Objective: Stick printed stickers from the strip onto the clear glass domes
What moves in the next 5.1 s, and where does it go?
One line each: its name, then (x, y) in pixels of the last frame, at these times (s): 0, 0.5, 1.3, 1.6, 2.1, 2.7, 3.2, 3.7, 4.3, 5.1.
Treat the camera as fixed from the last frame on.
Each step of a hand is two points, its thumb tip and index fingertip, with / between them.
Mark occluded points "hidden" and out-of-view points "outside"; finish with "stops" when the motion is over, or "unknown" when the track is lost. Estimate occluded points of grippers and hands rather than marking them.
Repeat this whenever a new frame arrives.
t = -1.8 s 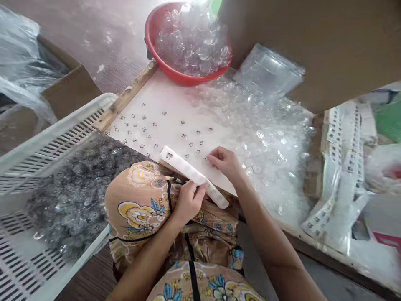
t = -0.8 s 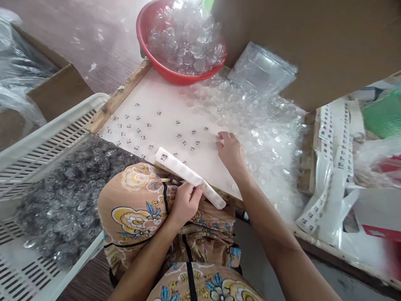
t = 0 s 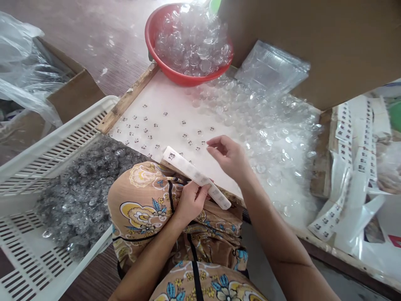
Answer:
nearly empty white sticker backing strip: (197, 176) (185, 169) (182, 169) (185, 171) (190, 174) (196, 177) (197, 176) (198, 176) (196, 178) (173, 196)
left hand: (208, 185)/(212, 187) (204, 191)/(207, 195) (205, 191)/(207, 190) unknown
right hand: (207, 150)/(207, 146) (172, 154)/(170, 157) (173, 157)/(173, 161) (178, 155)/(171, 157) (175, 161)/(171, 159) (209, 145)/(212, 147) (207, 150)/(211, 152) (206, 154)/(209, 150) (188, 154)/(199, 126) (180, 130)/(173, 116)

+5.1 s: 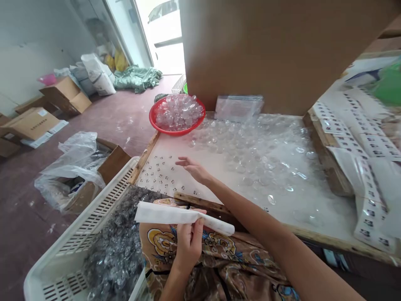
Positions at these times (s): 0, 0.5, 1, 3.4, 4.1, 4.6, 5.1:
nearly empty white sticker backing strip: (185, 217) (211, 250) (212, 277) hidden (253, 237) outside outside
white strip with a row of printed stickers: hidden hidden hidden hidden (222, 231) (232, 218) (220, 206)
left hand: (199, 220)/(204, 214) (216, 245)/(212, 236) (215, 260)/(209, 248) unknown
right hand: (183, 168)/(177, 159) (215, 174)/(210, 163) (215, 175)/(210, 167) (203, 190)/(197, 186) (245, 234)/(237, 229) (367, 184)/(338, 187) outside

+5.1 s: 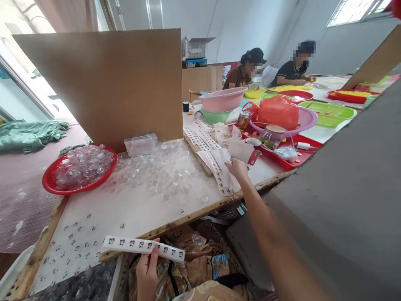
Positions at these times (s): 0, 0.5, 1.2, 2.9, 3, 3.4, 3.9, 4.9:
nearly empty white sticker backing strip: (224, 162) (223, 163) (213, 170) stops
white strip with a row of printed stickers: (146, 239) (135, 236) (113, 241) (89, 262) (83, 267) (93, 254) (112, 234) (114, 231)
right hand: (226, 163)/(230, 160) (223, 173)/(231, 161) (163, 190)/(160, 185) (129, 228)/(127, 226) (115, 236)/(110, 236) (143, 208)/(138, 210) (146, 207)/(140, 212) (146, 208)/(139, 204)

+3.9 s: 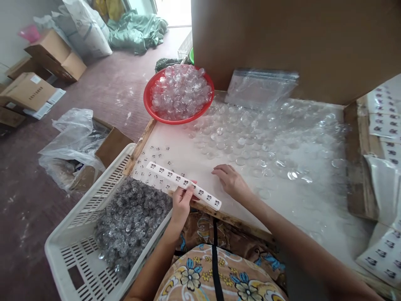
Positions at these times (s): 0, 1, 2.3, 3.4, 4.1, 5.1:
white strip with a row of printed stickers: (183, 182) (185, 181) (185, 180) (177, 181) (175, 183) (175, 186)
right hand: (221, 176)/(211, 175) (218, 174)/(212, 165) (237, 174)/(233, 172) (230, 179)/(221, 176) (224, 175)/(221, 170) (207, 189)/(207, 187)

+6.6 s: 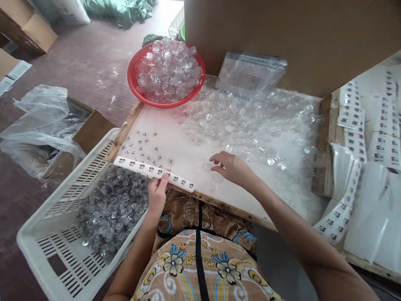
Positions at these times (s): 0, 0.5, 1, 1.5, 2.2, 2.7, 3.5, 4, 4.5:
white strip with a row of printed stickers: (155, 171) (156, 171) (158, 171) (158, 171) (145, 176) (143, 177) (144, 176) (145, 176) (152, 172)
left hand: (167, 175)/(170, 171) (168, 175)/(171, 171) (170, 175)/(173, 171) (171, 175)/(174, 171) (158, 179)/(160, 175) (156, 179)/(159, 174) (156, 179)/(160, 175) (157, 179)/(160, 175) (164, 175)/(167, 171)
right hand: (212, 167)/(209, 162) (215, 187)/(208, 182) (209, 176)/(204, 173) (207, 179)/(203, 175) (186, 174)/(182, 173) (176, 173)/(176, 172) (189, 162)/(190, 164) (183, 169)/(178, 153) (218, 179)/(216, 174)

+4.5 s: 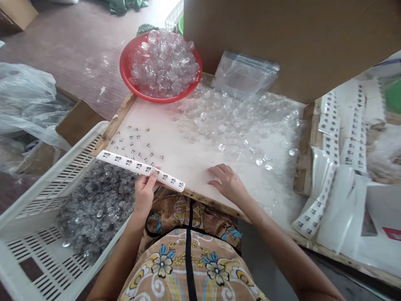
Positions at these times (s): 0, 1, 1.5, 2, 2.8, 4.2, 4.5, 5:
white strip with a row of printed stickers: (143, 169) (156, 169) (163, 214) (144, 182) (142, 181) (138, 183) stops
left hand: (156, 173)/(159, 169) (169, 174)/(174, 170) (180, 200)/(186, 191) (163, 179)/(165, 171) (155, 179)/(160, 175) (152, 180)/(156, 176) stops
right hand: (210, 178)/(208, 172) (196, 174)/(193, 169) (197, 174)/(194, 172) (190, 177)/(189, 173) (178, 151)/(180, 153) (182, 161)/(185, 163) (179, 164)/(179, 165) (170, 167)/(166, 164)

